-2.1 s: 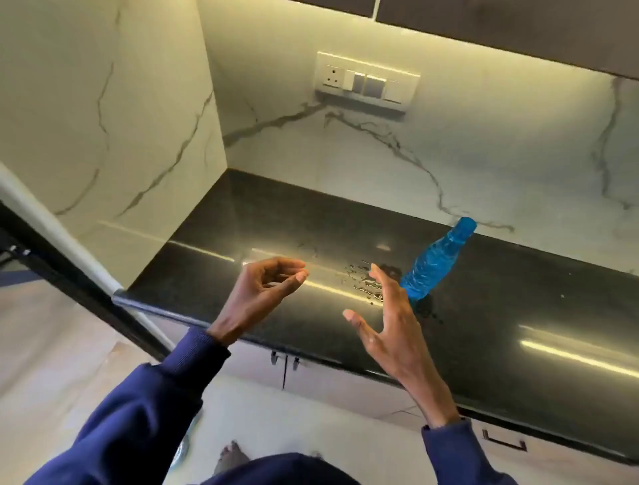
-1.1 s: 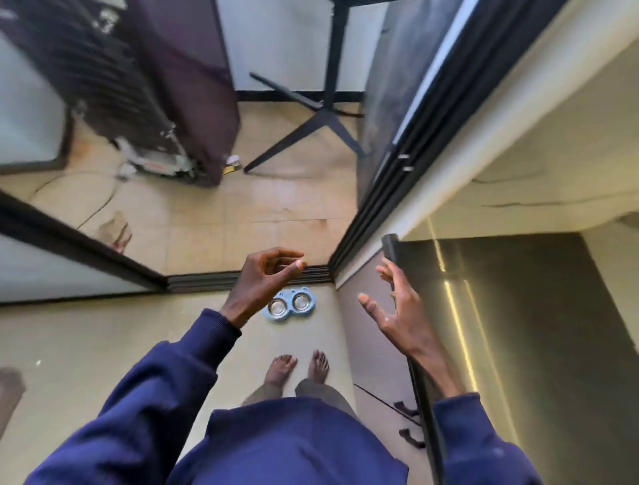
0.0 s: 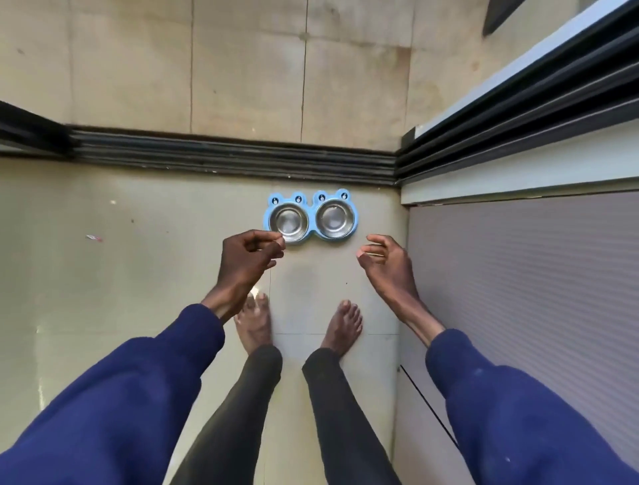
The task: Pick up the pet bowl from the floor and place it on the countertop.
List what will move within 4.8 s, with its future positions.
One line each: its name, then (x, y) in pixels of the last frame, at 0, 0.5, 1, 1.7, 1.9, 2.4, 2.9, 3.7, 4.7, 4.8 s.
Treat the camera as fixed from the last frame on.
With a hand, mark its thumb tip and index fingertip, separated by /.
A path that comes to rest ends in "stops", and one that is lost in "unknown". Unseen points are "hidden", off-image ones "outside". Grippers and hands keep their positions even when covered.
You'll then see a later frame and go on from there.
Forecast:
steel pet bowl: (289, 221) (289, 222) (289, 224) (288, 239) (281, 234) hidden hidden hidden hidden hidden
steel pet bowl: (335, 218) (335, 219) (336, 221) (381, 238) (521, 253) hidden hidden hidden hidden hidden
left hand: (282, 244)/(280, 242) (287, 226)/(272, 228) (279, 238)/(269, 230) (265, 262)/(267, 246) (228, 289)/(228, 247) unknown
right hand: (360, 254)/(366, 239) (346, 228)/(357, 227) (348, 232)/(357, 227) (405, 255)/(415, 239) (575, 292)/(597, 274) unknown

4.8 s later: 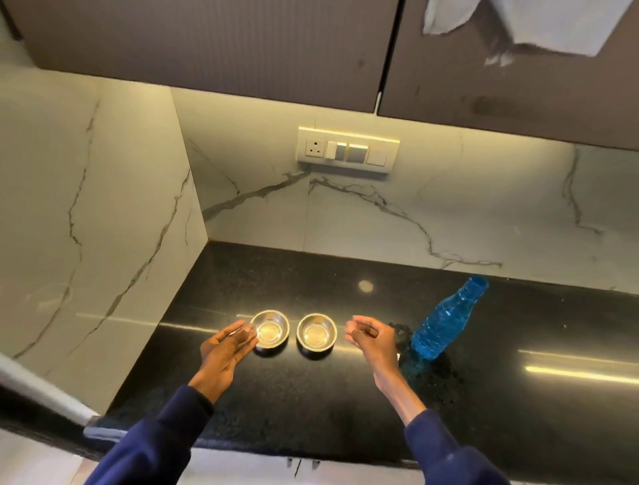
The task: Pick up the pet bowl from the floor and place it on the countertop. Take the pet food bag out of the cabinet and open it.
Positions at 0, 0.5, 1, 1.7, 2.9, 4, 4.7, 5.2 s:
brown cabinet door with paper notice: (514, 65) (514, 65) outside outside outside hidden hidden hidden
red and black pet food bag: hidden hidden hidden outside outside (411, 286) (265, 371) (253, 370)
black bag clip: hidden hidden hidden outside outside (497, 198) hidden hidden
black bag clip: hidden hidden hidden outside outside (368, 216) (236, 347) (224, 348)
left hand: (247, 334)/(246, 325) (312, 226)/(308, 220) (312, 139)/(314, 129) (344, 129)/(344, 122) (359, 64)/(363, 57) (353, 330)/(345, 276) (247, 394)/(244, 355) (237, 389)/(232, 357)
right hand: (348, 331)/(352, 321) (404, 220)/(408, 198) (394, 126)/(384, 81) (577, 274)/(577, 219) outside (443, 209)/(443, 216) (302, 338)/(302, 338) (293, 345)/(295, 322)

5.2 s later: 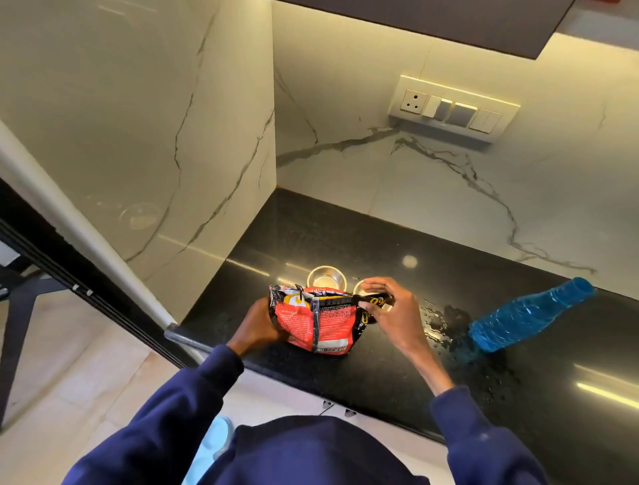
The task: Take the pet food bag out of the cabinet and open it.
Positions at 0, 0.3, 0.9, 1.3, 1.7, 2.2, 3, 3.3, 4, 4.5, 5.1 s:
red and black pet food bag: (319, 320) (322, 326) (333, 338) (330, 337) (332, 337) (319, 322) (325, 325) (313, 332) (318, 331) (323, 327) (331, 321)
black bag clip: hidden hidden hidden hidden hidden (436, 339) (443, 363) (445, 370) stops
black bag clip: (301, 294) (301, 297) hidden hidden hidden hidden hidden hidden (309, 293) (396, 285) (433, 339)
left hand: (298, 333)/(297, 303) (296, 318)/(282, 281) (358, 304)/(355, 300) (351, 308)/(353, 302) (349, 309)/(353, 303) (405, 318)/(410, 306) (288, 305)/(271, 277) (293, 318)/(285, 295) (296, 312)/(300, 306) (286, 302)/(291, 299) (291, 317)/(298, 301)
right hand: (359, 306)/(364, 285) (358, 304)/(358, 287) (355, 304)/(358, 299) (354, 300)/(356, 298) (358, 297)/(360, 300) (432, 327)/(432, 325) (399, 290)/(397, 282) (293, 299)/(294, 292) (289, 301)/(299, 301) (395, 275)/(398, 272) (457, 360)/(459, 358)

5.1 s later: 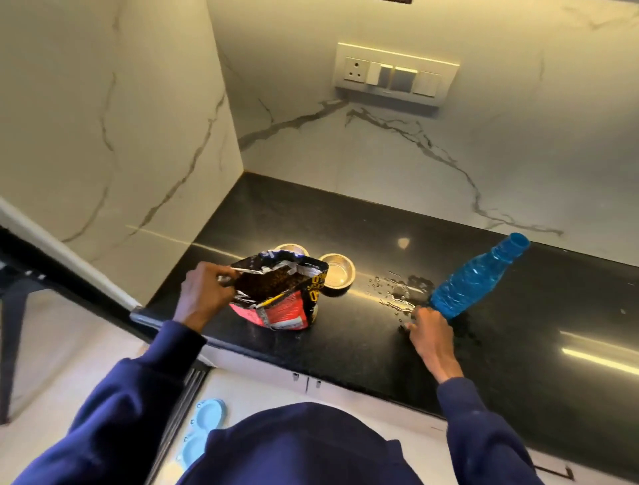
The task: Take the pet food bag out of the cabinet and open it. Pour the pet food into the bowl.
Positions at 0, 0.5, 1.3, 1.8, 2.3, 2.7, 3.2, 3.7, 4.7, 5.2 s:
red and black pet food bag: (278, 292) (276, 295) (282, 298) (279, 290) (299, 295) (328, 290) (321, 279) (318, 276) stops
black bag clip: (382, 303) (413, 337) (413, 337) (413, 337) (413, 337) hidden hidden hidden hidden hidden
left hand: (233, 289)/(241, 273) (232, 303)/(248, 277) (254, 289)/(259, 268) (239, 274)/(248, 265) (233, 274)/(265, 276) (306, 289)/(313, 287) (303, 274)/(312, 276) (301, 271)/(314, 275) (300, 271)/(315, 277) (298, 265)/(316, 274)
right hand: (409, 323)/(411, 321) (301, 289)/(304, 277) (310, 290)/(313, 284) (309, 286)/(314, 283) (321, 263)/(320, 266) (342, 248)/(353, 275) (319, 232)/(325, 244) (313, 226)/(319, 237) (313, 225)/(321, 231) (305, 221)/(314, 233)

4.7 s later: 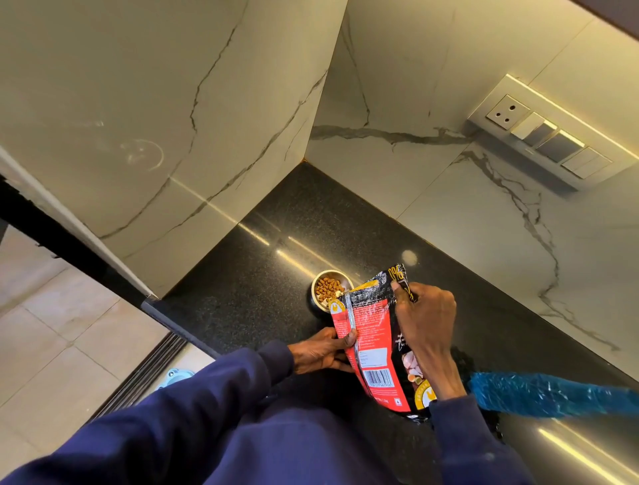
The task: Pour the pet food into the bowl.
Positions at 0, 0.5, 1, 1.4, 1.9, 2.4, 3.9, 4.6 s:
red and black pet food bag: (377, 342) (376, 340) (378, 339) (379, 339) (388, 359) (390, 361) (387, 369) (396, 355)
left hand: (365, 336)/(369, 337) (366, 331)/(371, 333) (366, 328)/(373, 333) (368, 328)/(373, 332) (373, 344)/(373, 337) (371, 379)/(364, 337) (367, 325)/(386, 327) (380, 298)/(379, 299)
right hand: (395, 287)/(400, 297) (389, 280)/(394, 298) (395, 281)/(401, 301) (397, 280)/(404, 303) (419, 313)/(421, 335) (443, 349)/(436, 357) (434, 368)/(420, 359) (454, 325)/(457, 322)

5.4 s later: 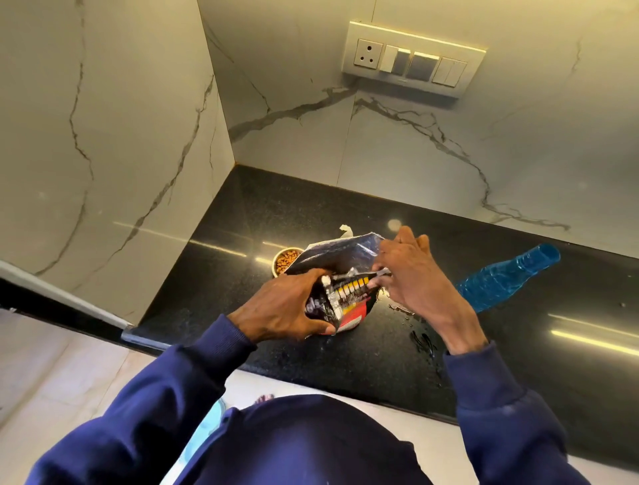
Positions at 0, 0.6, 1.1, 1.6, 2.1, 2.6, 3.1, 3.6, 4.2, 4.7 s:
red and black pet food bag: (339, 285) (336, 288) (341, 289) (337, 293) (331, 297) (332, 297) (331, 301) stops
left hand: (335, 326)/(330, 271) (323, 273)/(306, 255) (327, 287)/(317, 285) (321, 288)/(311, 295) (292, 269)/(294, 268) (305, 264)/(301, 256) (297, 276)/(300, 271) (333, 283)/(334, 261) (335, 261)/(341, 250) (358, 268)/(364, 260)
right hand: (366, 288)/(367, 264) (377, 273)/(376, 249) (362, 294)/(368, 271) (379, 273)/(377, 265) (375, 270)/(373, 259) (371, 275)/(372, 254) (371, 284)/(372, 278) (379, 295)/(380, 293) (380, 284)/(374, 270) (366, 272)/(372, 274)

